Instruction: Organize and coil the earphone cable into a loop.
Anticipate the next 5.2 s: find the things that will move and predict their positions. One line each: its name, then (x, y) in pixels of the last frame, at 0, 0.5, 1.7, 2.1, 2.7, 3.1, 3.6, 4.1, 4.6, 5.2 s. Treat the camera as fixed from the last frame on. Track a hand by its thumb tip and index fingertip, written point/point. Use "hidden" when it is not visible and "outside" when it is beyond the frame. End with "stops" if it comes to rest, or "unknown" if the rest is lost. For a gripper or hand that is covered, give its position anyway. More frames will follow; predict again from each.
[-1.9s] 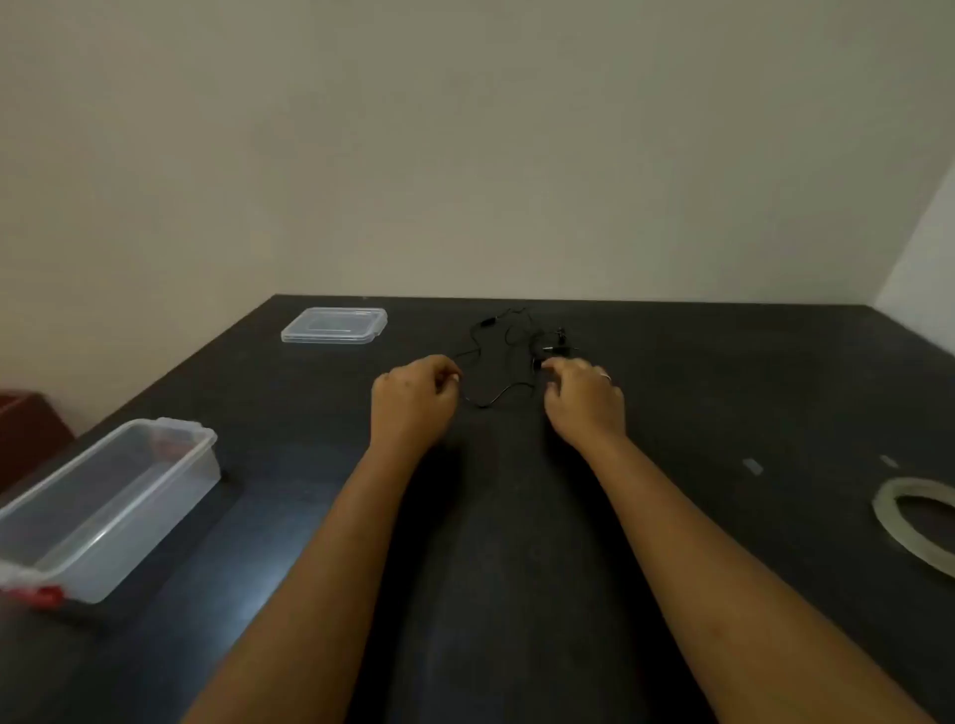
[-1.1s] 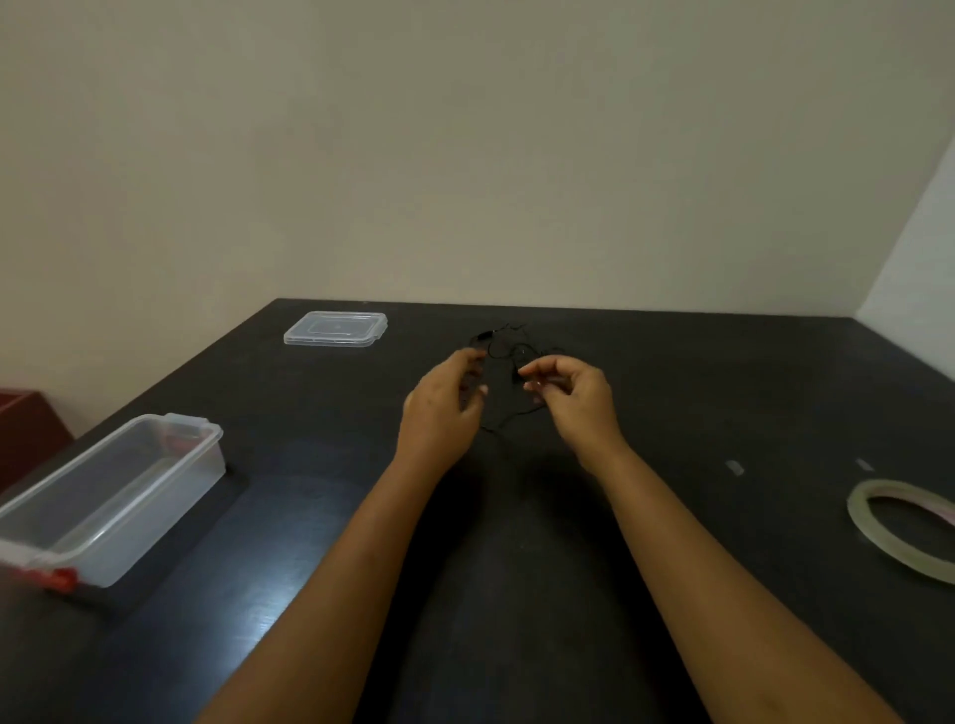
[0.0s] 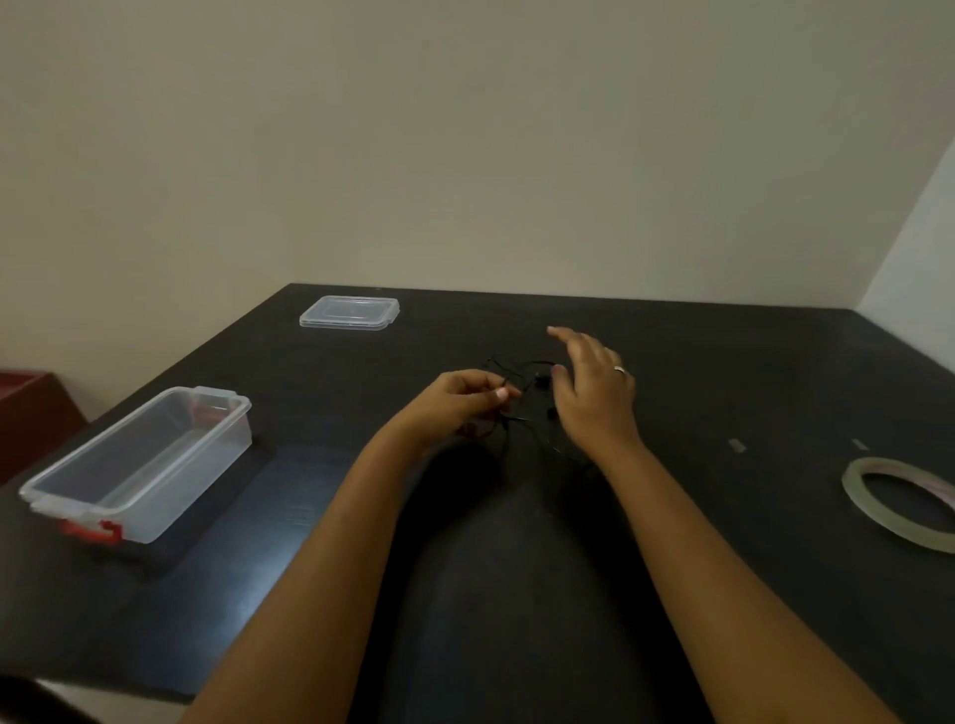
black wired earphones: (522, 403) (517, 421) (477, 420) (485, 428) (509, 425) (515, 424) (510, 442) (513, 427) (516, 435) (527, 437)
left hand: (504, 395)/(519, 397) (503, 394)/(504, 396) (392, 319)/(410, 337) (406, 346)/(387, 319) (465, 388)/(447, 365) (448, 375)/(463, 399) (489, 372)/(503, 380) (473, 375)/(480, 373) (404, 394)/(435, 378) (479, 377)/(506, 383)
right hand: (559, 362)/(551, 326) (501, 396)/(523, 400) (480, 375)/(470, 384) (501, 375)/(498, 380) (536, 340)/(540, 363) (537, 341)/(534, 351) (509, 358)/(503, 354) (509, 353)/(505, 352) (600, 317)/(592, 324) (503, 363)/(480, 387)

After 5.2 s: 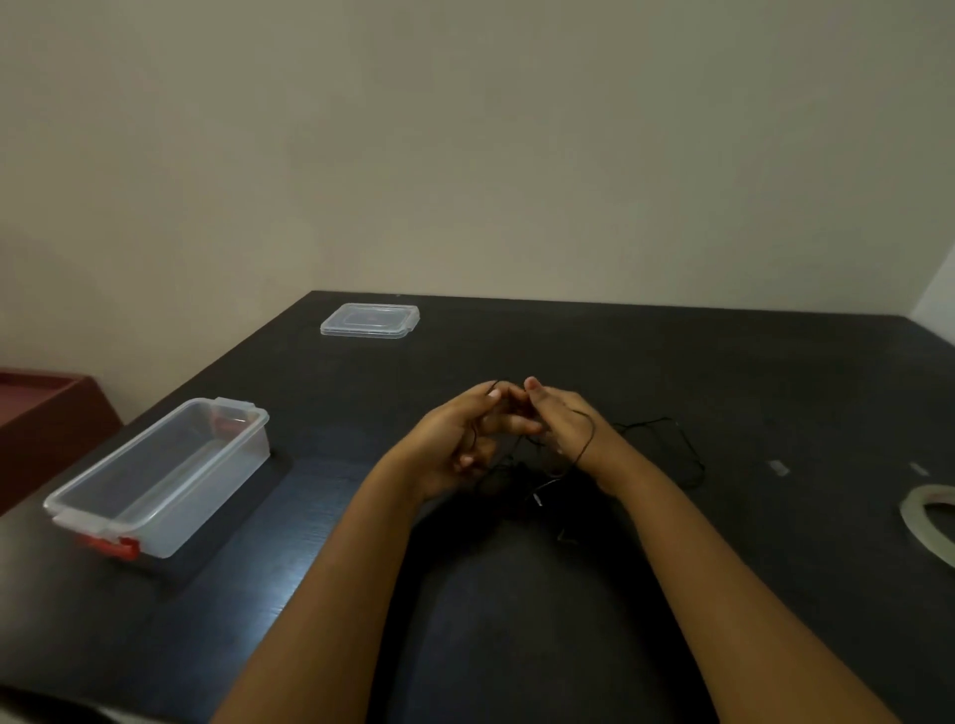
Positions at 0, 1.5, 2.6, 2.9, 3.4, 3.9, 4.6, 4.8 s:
black wired earphones: (549, 455) (540, 463) (547, 480) (596, 455) (582, 452) (507, 371) (500, 401) (390, 473)
left hand: (499, 392)/(527, 399) (475, 372)/(491, 361) (465, 368)/(455, 401) (465, 383)/(463, 408) (488, 407)/(490, 377) (482, 368)/(489, 369) (468, 391)/(436, 345) (512, 396)/(477, 329)
right hand: (524, 378)/(500, 402) (570, 387)/(561, 365) (545, 436)/(535, 386) (595, 419)/(598, 387) (583, 386)/(575, 385) (533, 385)/(530, 382) (566, 372)/(574, 388) (543, 384)/(535, 382)

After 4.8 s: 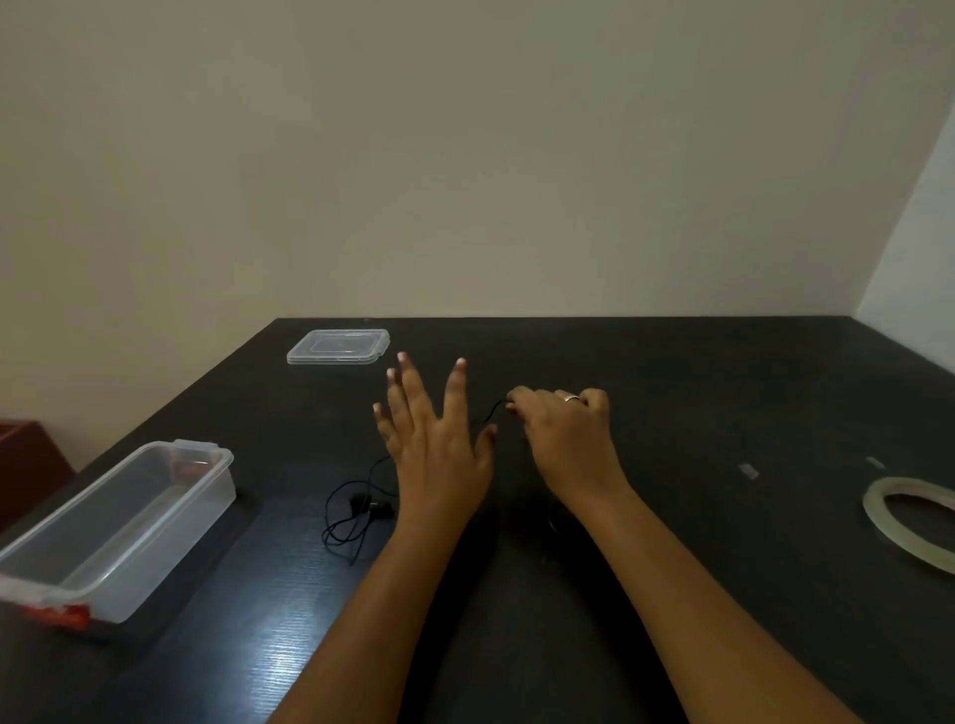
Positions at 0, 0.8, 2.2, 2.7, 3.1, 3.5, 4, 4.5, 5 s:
black wired earphones: (366, 508) (339, 505) (299, 529) (330, 511) (328, 516) (278, 547) (502, 439) (449, 426) (490, 435)
left hand: (487, 419)/(448, 353) (494, 423)/(482, 404) (467, 412)/(481, 395) (456, 400)/(473, 417) (469, 396)/(493, 405) (416, 379)/(419, 350) (501, 402)/(536, 385) (437, 402)/(457, 388) (489, 408)/(532, 395)
right hand: (518, 404)/(509, 402) (498, 408)/(501, 396) (508, 405)/(492, 405) (566, 406)/(549, 373) (534, 394)/(522, 390) (447, 454)/(459, 467) (531, 389)/(521, 391) (475, 424)/(485, 431) (508, 392)/(508, 406)

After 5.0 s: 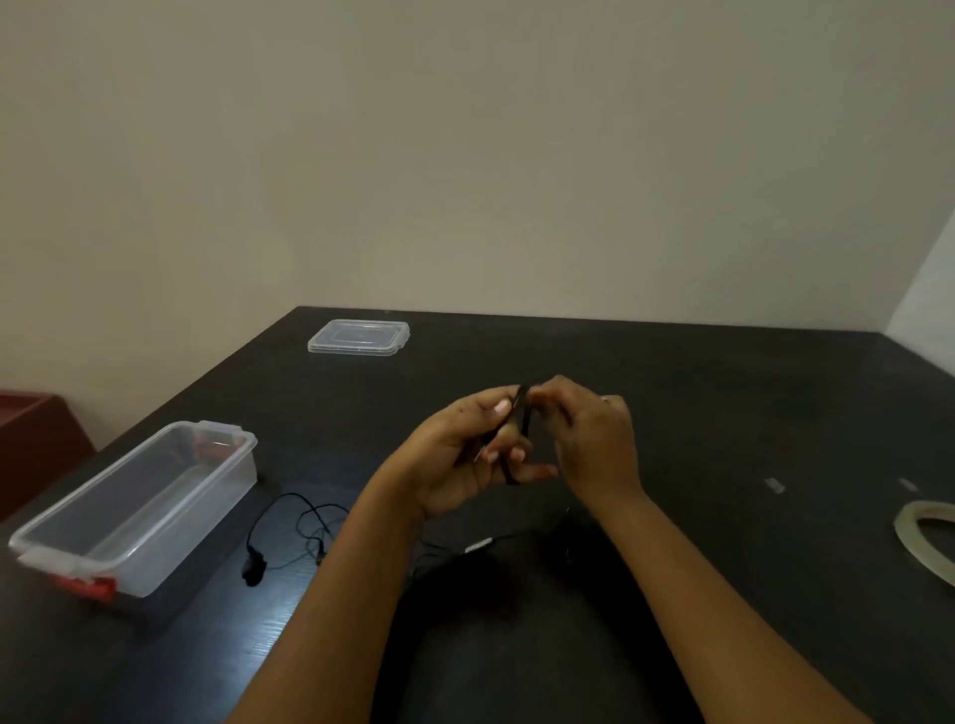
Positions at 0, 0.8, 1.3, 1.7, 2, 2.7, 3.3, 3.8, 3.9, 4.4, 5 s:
black wired earphones: (516, 433) (559, 430) (456, 382) (542, 429) (519, 398) (554, 425) (506, 398) (501, 406) (503, 409) (544, 420) (610, 502)
left hand: (518, 406)/(562, 395) (543, 419)/(581, 417) (433, 356)/(427, 313) (527, 418)/(561, 416) (505, 376)/(542, 360) (533, 416)/(568, 425) (492, 382)/(520, 358) (488, 383)/(506, 350) (490, 384)/(508, 352) (487, 385)/(545, 406) (559, 434)/(575, 452)
right hand: (535, 391)/(534, 405) (567, 376)/(562, 391) (476, 445)/(478, 465) (547, 392)/(547, 397) (517, 405)/(508, 420) (548, 382)/(548, 387) (513, 412)/(496, 424) (523, 387)/(505, 417) (516, 397)/(500, 419) (543, 397)/(532, 417) (585, 442)/(575, 452)

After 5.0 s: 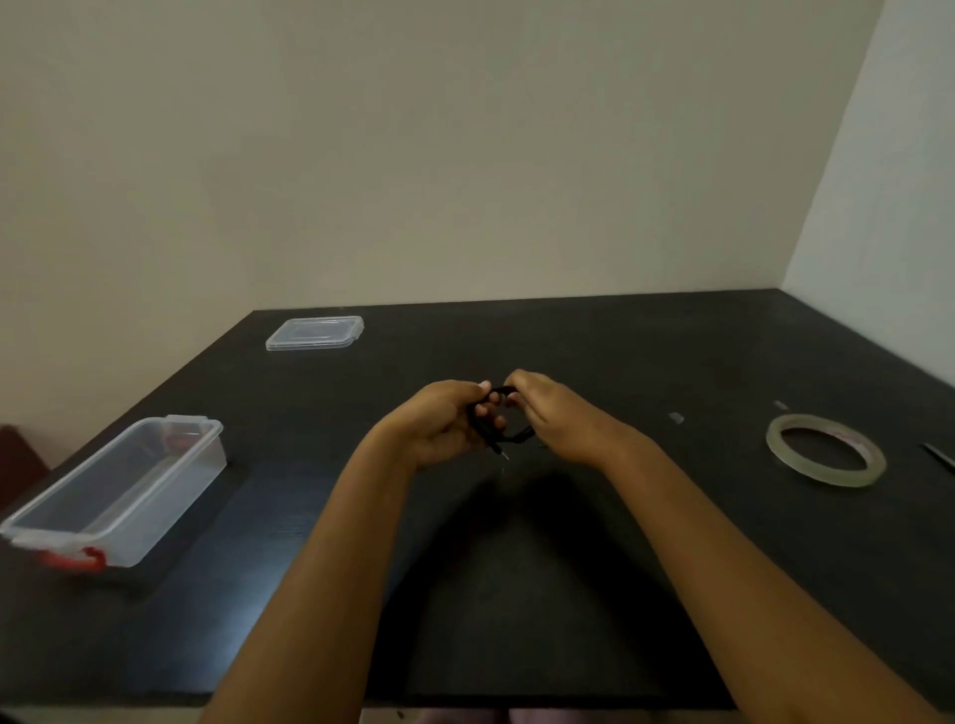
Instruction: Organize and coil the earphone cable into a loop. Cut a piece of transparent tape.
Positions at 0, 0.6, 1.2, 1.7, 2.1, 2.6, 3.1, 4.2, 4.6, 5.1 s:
black wired earphones: (503, 417) (550, 443) (572, 453) stops
roll of transparent tape: (825, 449) (825, 449) (825, 449) (815, 444) (663, 413) (649, 406) (651, 424) (636, 420) (645, 409) (664, 401)
left hand: (488, 388)/(500, 400) (510, 411)/(509, 420) (511, 381)/(519, 381) (707, 434)/(714, 437) (666, 388)/(664, 359) (626, 395)/(622, 377) (651, 400)/(661, 368) (619, 381)/(620, 358) (626, 368)/(627, 341) (688, 366)/(702, 339)
right hand: (510, 393)/(505, 404) (548, 420)/(538, 406) (602, 376)/(590, 369) (804, 477)/(801, 465) (720, 377)/(695, 386) (722, 387)/(686, 379) (684, 381)/(663, 396) (684, 408)/(656, 408) (693, 387)/(672, 396) (720, 350)/(658, 367)

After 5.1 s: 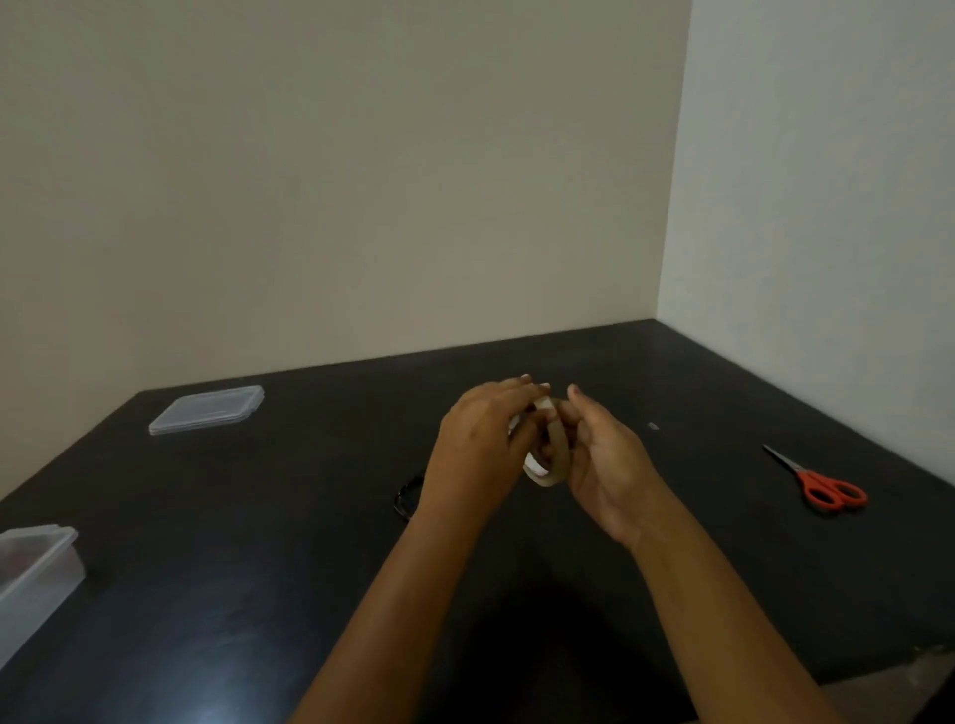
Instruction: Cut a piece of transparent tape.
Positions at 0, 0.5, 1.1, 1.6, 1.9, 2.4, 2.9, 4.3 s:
roll of transparent tape: (540, 439) (545, 424) (539, 414) (561, 417) (566, 431) (575, 447) (583, 449) (628, 456)
left hand: (538, 407)/(549, 381) (523, 397)/(534, 395) (501, 381)/(526, 363) (537, 366)/(550, 372) (542, 389)/(556, 381) (545, 408)/(557, 400) (566, 405)/(557, 396) (572, 409)/(573, 397)
right hand: (563, 390)/(516, 411) (533, 396)/(500, 404) (537, 390)/(507, 390) (553, 384)/(526, 391) (559, 400)/(530, 408) (560, 419)/(543, 422) (567, 420)/(550, 425) (620, 459)/(600, 459)

